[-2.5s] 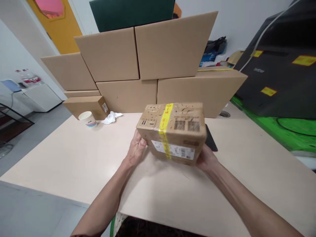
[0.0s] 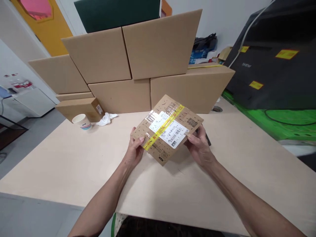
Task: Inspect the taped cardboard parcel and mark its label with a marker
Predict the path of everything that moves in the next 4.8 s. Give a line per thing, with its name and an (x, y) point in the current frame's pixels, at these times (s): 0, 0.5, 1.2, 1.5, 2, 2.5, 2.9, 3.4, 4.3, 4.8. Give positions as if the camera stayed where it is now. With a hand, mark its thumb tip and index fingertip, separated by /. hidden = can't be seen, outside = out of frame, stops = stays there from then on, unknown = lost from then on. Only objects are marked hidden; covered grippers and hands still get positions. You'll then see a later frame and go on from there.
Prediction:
taped cardboard parcel: (167, 130) (143, 135) (146, 141) (147, 141) (159, 137) (164, 136) (170, 136) (174, 126) (157, 125) (158, 122)
right hand: (188, 134)/(193, 121) (179, 141)/(172, 129) (173, 153)/(170, 126) (171, 152)/(170, 128) (176, 143)/(176, 125) (195, 127)/(174, 126) (199, 128)/(183, 122) (203, 122)/(186, 120) (195, 124)/(176, 131) (211, 123)/(191, 121)

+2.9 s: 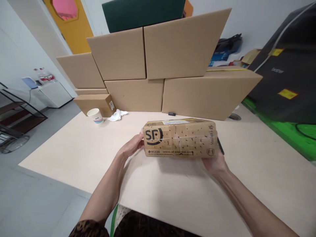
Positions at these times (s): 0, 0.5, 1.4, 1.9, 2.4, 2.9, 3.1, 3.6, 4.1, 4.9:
taped cardboard parcel: (180, 138) (185, 129) (167, 126) (169, 123) (169, 137) (177, 137) (174, 136) (172, 135) (179, 139) (179, 132)
left hand: (145, 131)/(154, 135) (148, 133)/(156, 138) (134, 126)/(137, 117) (134, 128)/(138, 116) (142, 128)/(145, 122) (147, 132)/(150, 121) (147, 130)/(146, 121) (142, 127)/(153, 130) unknown
right hand: (214, 134)/(196, 125) (218, 128)/(198, 124) (210, 129)/(187, 134) (228, 130)/(205, 126) (209, 133)/(201, 128) (202, 132)/(198, 130) (203, 132)/(195, 131) (205, 141)/(195, 126) (216, 130)/(198, 126) (222, 135)/(201, 128)

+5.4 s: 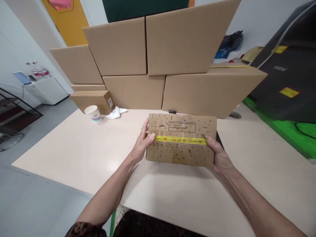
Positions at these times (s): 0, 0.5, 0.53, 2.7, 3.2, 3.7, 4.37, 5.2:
taped cardboard parcel: (181, 140) (181, 133) (182, 133) (173, 127) (175, 129) (176, 126) (179, 121) (175, 127)
right hand: (202, 137)/(195, 128) (208, 130)/(197, 129) (209, 129)/(198, 129) (200, 145)/(202, 124) (205, 139)/(203, 124) (222, 128)/(194, 127) (229, 127)/(210, 123) (205, 135)/(210, 120)

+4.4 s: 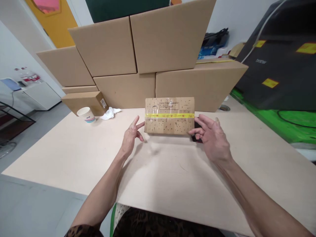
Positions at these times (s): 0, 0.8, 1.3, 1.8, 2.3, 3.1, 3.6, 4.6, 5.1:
taped cardboard parcel: (169, 117) (166, 123) (172, 118) (173, 135) (178, 141) (168, 129) (173, 117) (166, 127) (161, 132)
left hand: (132, 124)/(138, 116) (157, 139)/(143, 116) (149, 136)/(142, 117) (159, 147)/(135, 118) (144, 138)/(152, 124) (145, 138)/(145, 117) (155, 144)/(150, 120) (147, 132)/(144, 116) (143, 125)/(151, 122)
right hand: (215, 118)/(199, 116) (194, 128)/(200, 114) (202, 124)/(203, 115) (203, 121)/(197, 120) (190, 132)/(184, 132) (196, 134)/(181, 123) (188, 135)/(183, 126) (190, 130)/(190, 141) (182, 132)/(176, 137)

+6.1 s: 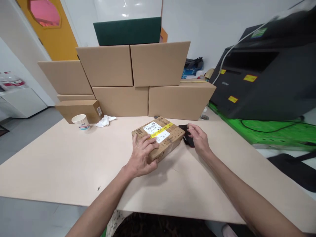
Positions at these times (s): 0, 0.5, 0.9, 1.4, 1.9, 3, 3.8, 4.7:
black marker pen: (183, 132) (183, 133) (182, 131) (186, 139) (206, 123) (166, 125) (189, 153) (181, 166)
left hand: (156, 160)/(159, 147) (147, 151)/(146, 147) (143, 151)/(146, 146) (144, 150)/(146, 145) (143, 148)/(138, 132) (145, 148)/(140, 132) stops
right hand: (189, 126)/(186, 125) (189, 138)/(182, 135) (183, 137)/(181, 140) (186, 133)/(185, 136) (199, 118)/(194, 121) (158, 126)/(164, 131) (188, 150)/(181, 148) (184, 137)/(197, 128)

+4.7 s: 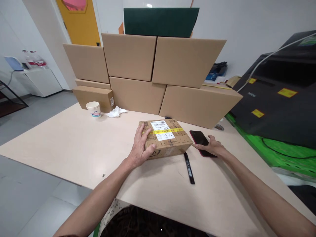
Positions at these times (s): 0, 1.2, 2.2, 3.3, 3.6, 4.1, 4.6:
black smartphone: (202, 143) (177, 139) (174, 143) (189, 134) (207, 132) (195, 139) (195, 140)
left hand: (154, 145)/(151, 129) (181, 154)/(177, 144) (175, 156)/(173, 146) (173, 156)/(169, 140) (173, 158)/(172, 143) stops
right hand: (193, 143)/(209, 136) (186, 141)/(184, 131) (182, 147)/(180, 135) (196, 139)/(197, 131) (208, 131)/(210, 136) (198, 137)/(203, 142) (199, 144)/(200, 144)

